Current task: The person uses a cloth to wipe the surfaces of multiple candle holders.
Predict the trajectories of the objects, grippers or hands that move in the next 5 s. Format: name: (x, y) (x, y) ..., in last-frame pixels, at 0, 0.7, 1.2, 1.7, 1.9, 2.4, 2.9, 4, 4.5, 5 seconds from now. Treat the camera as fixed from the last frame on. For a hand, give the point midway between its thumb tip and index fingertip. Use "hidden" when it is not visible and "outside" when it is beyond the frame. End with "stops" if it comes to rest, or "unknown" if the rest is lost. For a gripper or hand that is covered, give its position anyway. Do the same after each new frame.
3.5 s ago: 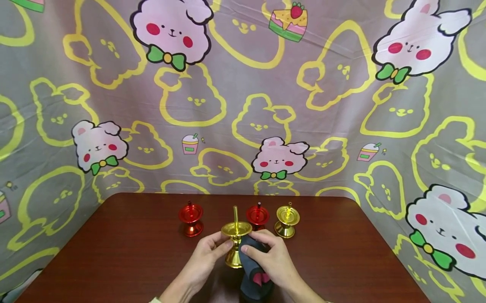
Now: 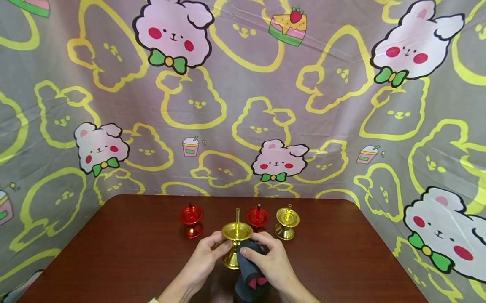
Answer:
gold candle holder: (236, 242) (236, 238) (236, 239) (235, 239) (235, 239) (233, 240) (233, 239) (232, 243) (233, 239) (226, 229)
left hand: (236, 240) (235, 238) (234, 239) (234, 239) (236, 240) (232, 241) (233, 239) (234, 244) (234, 239) (226, 231)

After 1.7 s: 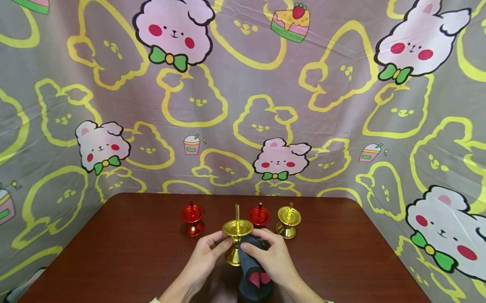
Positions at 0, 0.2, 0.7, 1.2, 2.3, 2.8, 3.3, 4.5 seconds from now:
gold candle holder: (237, 238) (237, 238) (235, 239) (235, 238) (233, 242) (234, 238) (227, 228) (226, 218)
left hand: (236, 238) (238, 239) (234, 240) (235, 238) (236, 244) (235, 238) (228, 230) (225, 221)
right hand: (242, 240) (242, 240) (241, 241) (241, 239) (240, 243) (246, 241) (249, 243) (248, 248)

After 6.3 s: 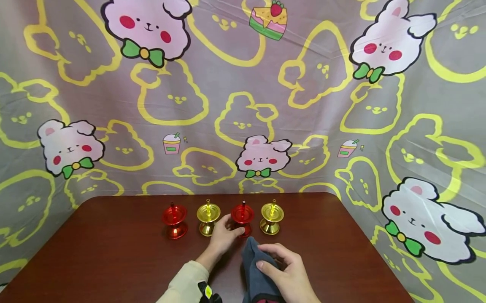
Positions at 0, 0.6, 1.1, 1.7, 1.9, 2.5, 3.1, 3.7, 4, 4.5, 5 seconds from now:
red candle holder: (243, 219) (243, 219) (244, 220) (224, 237) (222, 242) (221, 250) (223, 260) (221, 254) (222, 250) (225, 262) (228, 261)
dark gray and pink cloth: (259, 275) (257, 275) (257, 273) (257, 264) (253, 261) (247, 269) (251, 275) (249, 277) (247, 275) (246, 276) (251, 276)
left hand: (241, 224) (244, 221) (245, 221) (226, 235) (222, 241) (225, 246) (233, 258) (232, 253) (231, 249) (225, 260) (229, 265)
right hand: (257, 256) (255, 257) (256, 255) (255, 241) (251, 236) (237, 243) (237, 255) (237, 253) (236, 253) (239, 254) (240, 254)

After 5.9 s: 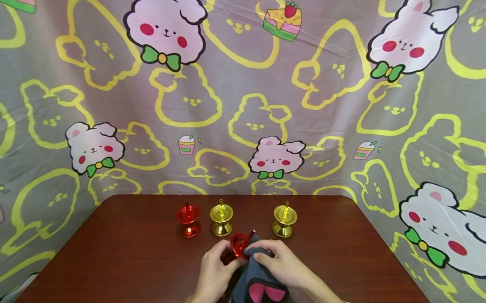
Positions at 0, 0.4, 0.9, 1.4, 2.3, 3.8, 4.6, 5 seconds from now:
red candle holder: (238, 248) (236, 246) (239, 254) (237, 259) (237, 244) (237, 262) (234, 248) (235, 255)
left hand: (243, 256) (240, 250) (239, 254) (239, 258) (241, 246) (241, 263) (239, 254) (238, 256)
right hand: (249, 254) (247, 250) (251, 248) (249, 254) (247, 243) (247, 254) (243, 247) (245, 252)

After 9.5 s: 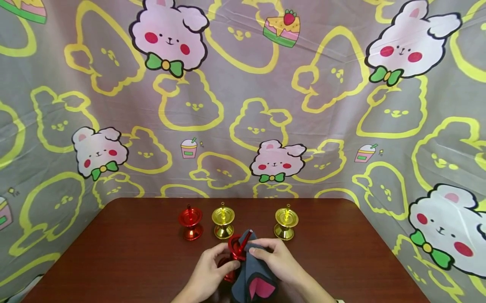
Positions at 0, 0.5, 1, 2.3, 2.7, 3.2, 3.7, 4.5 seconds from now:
red candle holder: (235, 253) (236, 255) (234, 247) (235, 249) (236, 249) (238, 249) (235, 241) (230, 242)
dark gray and pink cloth: (253, 274) (252, 272) (251, 264) (255, 270) (256, 269) (257, 269) (251, 264) (247, 262)
left hand: (241, 256) (239, 256) (236, 248) (237, 251) (237, 252) (238, 251) (230, 241) (231, 244)

